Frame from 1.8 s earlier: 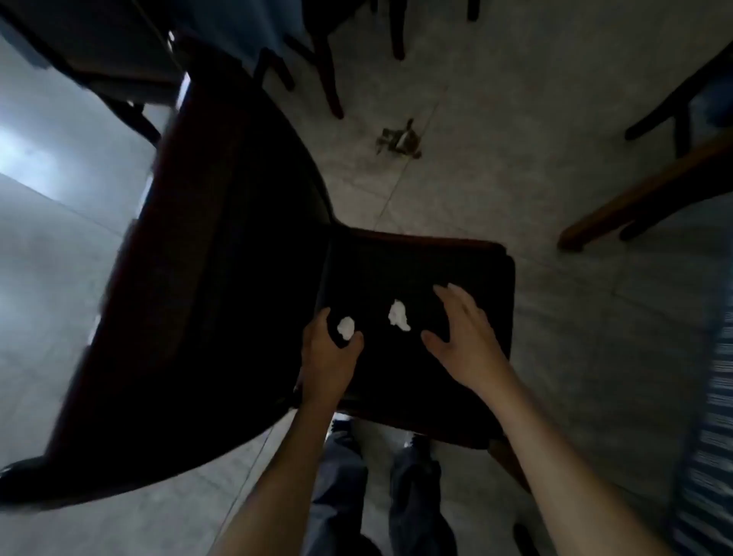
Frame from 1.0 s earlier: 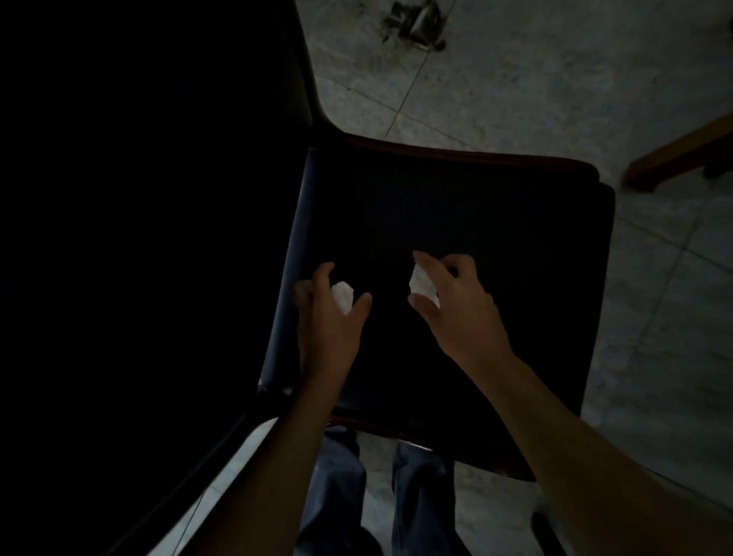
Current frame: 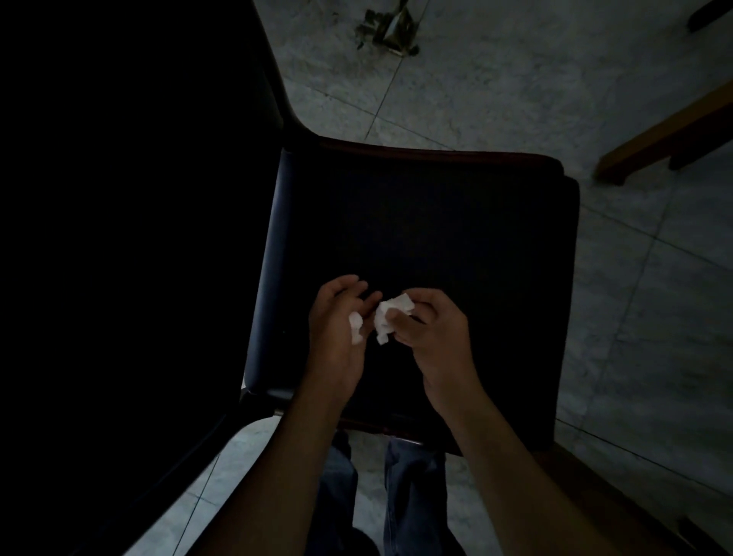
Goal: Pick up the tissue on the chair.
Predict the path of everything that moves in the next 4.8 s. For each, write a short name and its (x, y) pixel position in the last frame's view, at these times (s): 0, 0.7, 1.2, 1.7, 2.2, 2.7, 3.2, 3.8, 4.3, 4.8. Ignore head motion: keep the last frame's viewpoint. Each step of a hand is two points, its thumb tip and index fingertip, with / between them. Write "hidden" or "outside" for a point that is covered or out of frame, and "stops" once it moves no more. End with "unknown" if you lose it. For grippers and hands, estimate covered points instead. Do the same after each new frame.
crumpled white tissue: (355, 327) (370, 309) (356, 310) (332, 328) hidden hidden hidden hidden hidden hidden
left hand: (364, 294)/(362, 280) (392, 305)/(390, 291) (369, 311)/(364, 291) (349, 314)/(332, 236) unknown
right hand: (388, 311)/(400, 295) (387, 328)/(406, 298) (415, 326)/(437, 282) (478, 324)/(535, 185) unknown

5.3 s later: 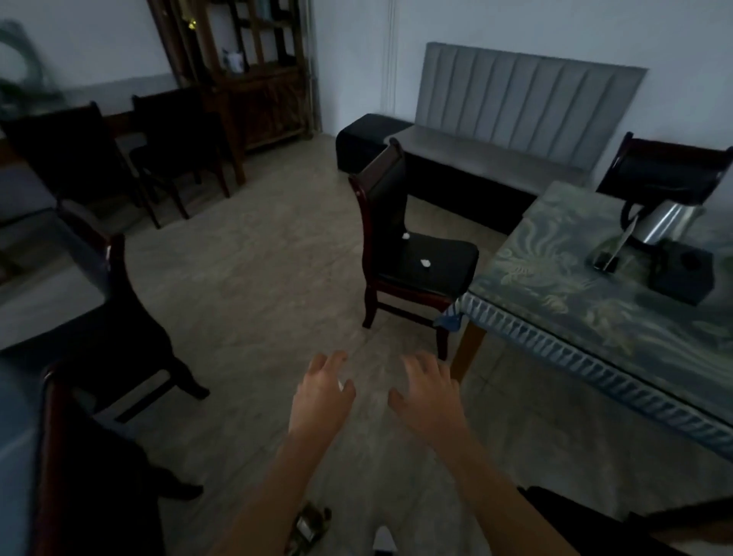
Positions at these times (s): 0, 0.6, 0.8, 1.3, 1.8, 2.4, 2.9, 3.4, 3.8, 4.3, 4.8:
crumpled white tissue: (341, 385) (388, 259) (387, 235) (396, 201) (418, 184) (413, 212) (404, 243) (402, 256) (404, 255) (404, 255) (397, 250)
left hand: (347, 384)/(345, 356) (394, 255)/(394, 243) (393, 231)/(392, 219) (403, 198)/(402, 189) (424, 182)/(421, 176) (419, 210)/(416, 209) (410, 244)/(408, 241) (406, 251)/(407, 252) (406, 249)/(408, 251) (408, 249)/(409, 251) (399, 246)/(400, 245)
right hand: (390, 388)/(404, 358) (423, 264)/(435, 248) (420, 238)/(432, 226) (423, 202)/(436, 195) (440, 184)/(452, 181) (427, 211)/(435, 209) (427, 253)/(433, 250) (423, 263)/(424, 263) (422, 256)/(422, 255) (406, 250)/(406, 250) (412, 235)/(412, 232)

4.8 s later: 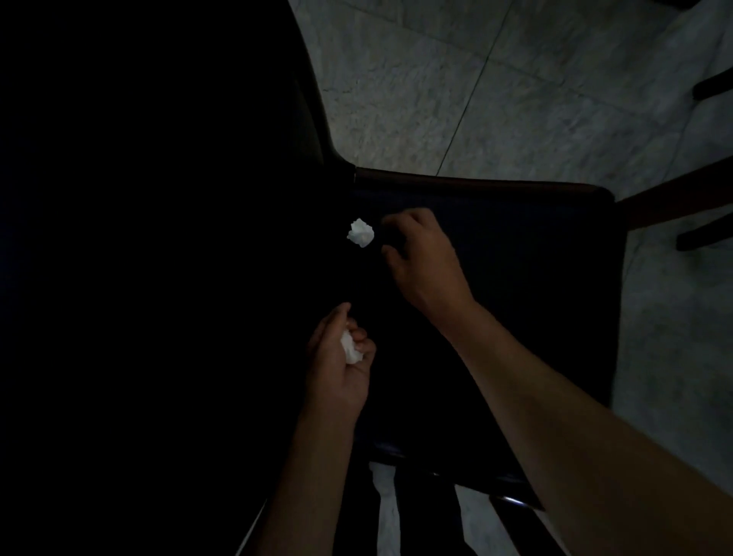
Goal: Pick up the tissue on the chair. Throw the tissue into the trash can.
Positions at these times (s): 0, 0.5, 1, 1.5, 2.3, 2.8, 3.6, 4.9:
crumpled white tissue: (350, 347) (345, 338) (356, 344) (371, 357) (439, 333) hidden hidden hidden
small white tissue ball: (361, 233) (366, 255) (379, 318) hidden hidden hidden hidden hidden
left hand: (350, 309)/(353, 308) (345, 308)/(351, 300) (354, 309)/(366, 299) (371, 322)/(379, 315) (477, 320)/(445, 305) unknown
right hand: (390, 247)/(386, 221) (363, 255)/(363, 248) (376, 320)/(376, 312) (385, 353)/(377, 338) (583, 390)/(639, 256) unknown

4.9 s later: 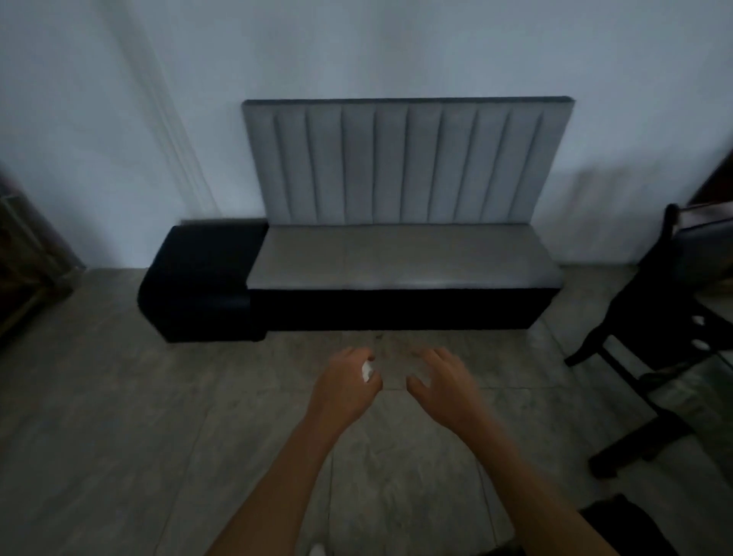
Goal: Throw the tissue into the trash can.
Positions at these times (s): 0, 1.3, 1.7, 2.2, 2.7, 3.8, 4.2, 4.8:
crumpled white tissue: (366, 370) (582, 229) (649, 233) (720, 224) outside (689, 300) (671, 315) (675, 316)
crumpled white tissue: (700, 344) (700, 344) (700, 344) (700, 344) (700, 344) (700, 344) (700, 344) (698, 324)
left hand: (374, 370)/(372, 356) (589, 231)/(589, 227) (652, 236)/(655, 232) (729, 226)/(732, 224) outside (698, 304)/(698, 305) (678, 319)/(682, 318) (683, 312)/(683, 317)
right hand: (410, 379)/(417, 358) (643, 255)/(656, 253) (703, 257)/(718, 258) outside outside (715, 326)/(726, 333) (691, 339)/(704, 343) (697, 323)/(699, 325)

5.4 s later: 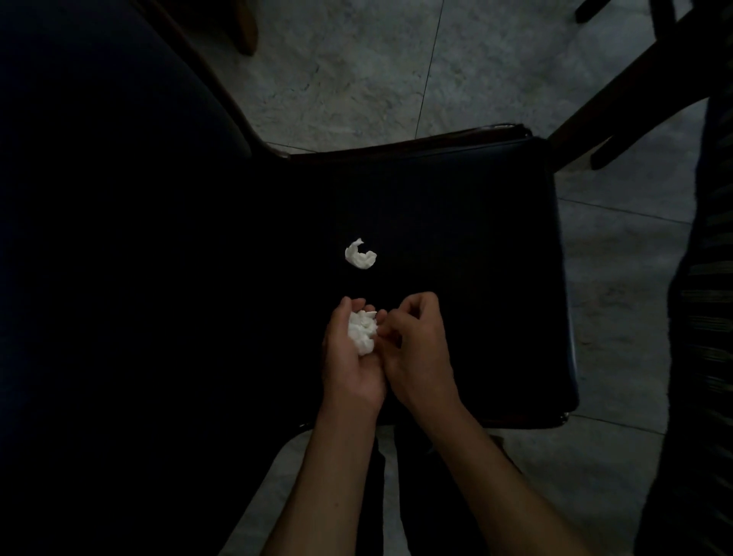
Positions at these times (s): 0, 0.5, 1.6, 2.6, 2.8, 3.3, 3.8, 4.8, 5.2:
crumpled white tissue: (362, 332) (330, 309) (325, 303) (337, 293) (352, 284) (344, 161) hidden hidden hidden
left hand: (353, 298)/(369, 303) (328, 279)/(330, 268) (325, 277)/(327, 262) (358, 287)/(364, 280) (366, 281)/(370, 279) (357, 176)/(344, 153) unknown
right hand: (379, 331)/(382, 332) (388, 279)/(389, 247) (358, 256)/(363, 256) (390, 278)/(395, 266) (407, 281)/(420, 247) (498, 174)/(537, 31) unknown

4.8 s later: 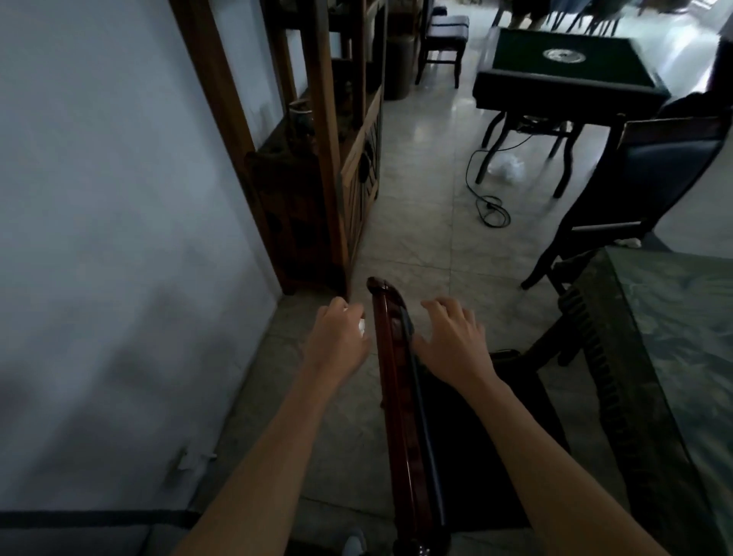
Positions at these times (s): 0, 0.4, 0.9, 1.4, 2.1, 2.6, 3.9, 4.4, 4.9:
crumpled white tissue: (362, 327) (380, 306) (375, 243) (404, 206) (482, 176) (543, 144) (671, 176) (622, 224) (612, 231)
left hand: (365, 330)/(360, 318) (385, 301)/(380, 300) (374, 241)/(376, 239) (403, 203)/(404, 203) (484, 175)/(485, 174) (544, 143)/(544, 143) (680, 177)/(681, 175) (629, 226)/(629, 223) (620, 232)/(619, 229)
right hand: (412, 335)/(424, 307) (428, 316)/(446, 292) (406, 270)/(431, 257) (419, 228)/(444, 221) (491, 187)/(515, 188) (553, 157)/(579, 160) (696, 193)/(716, 197) (630, 232)/(644, 235) (630, 242)/(643, 234)

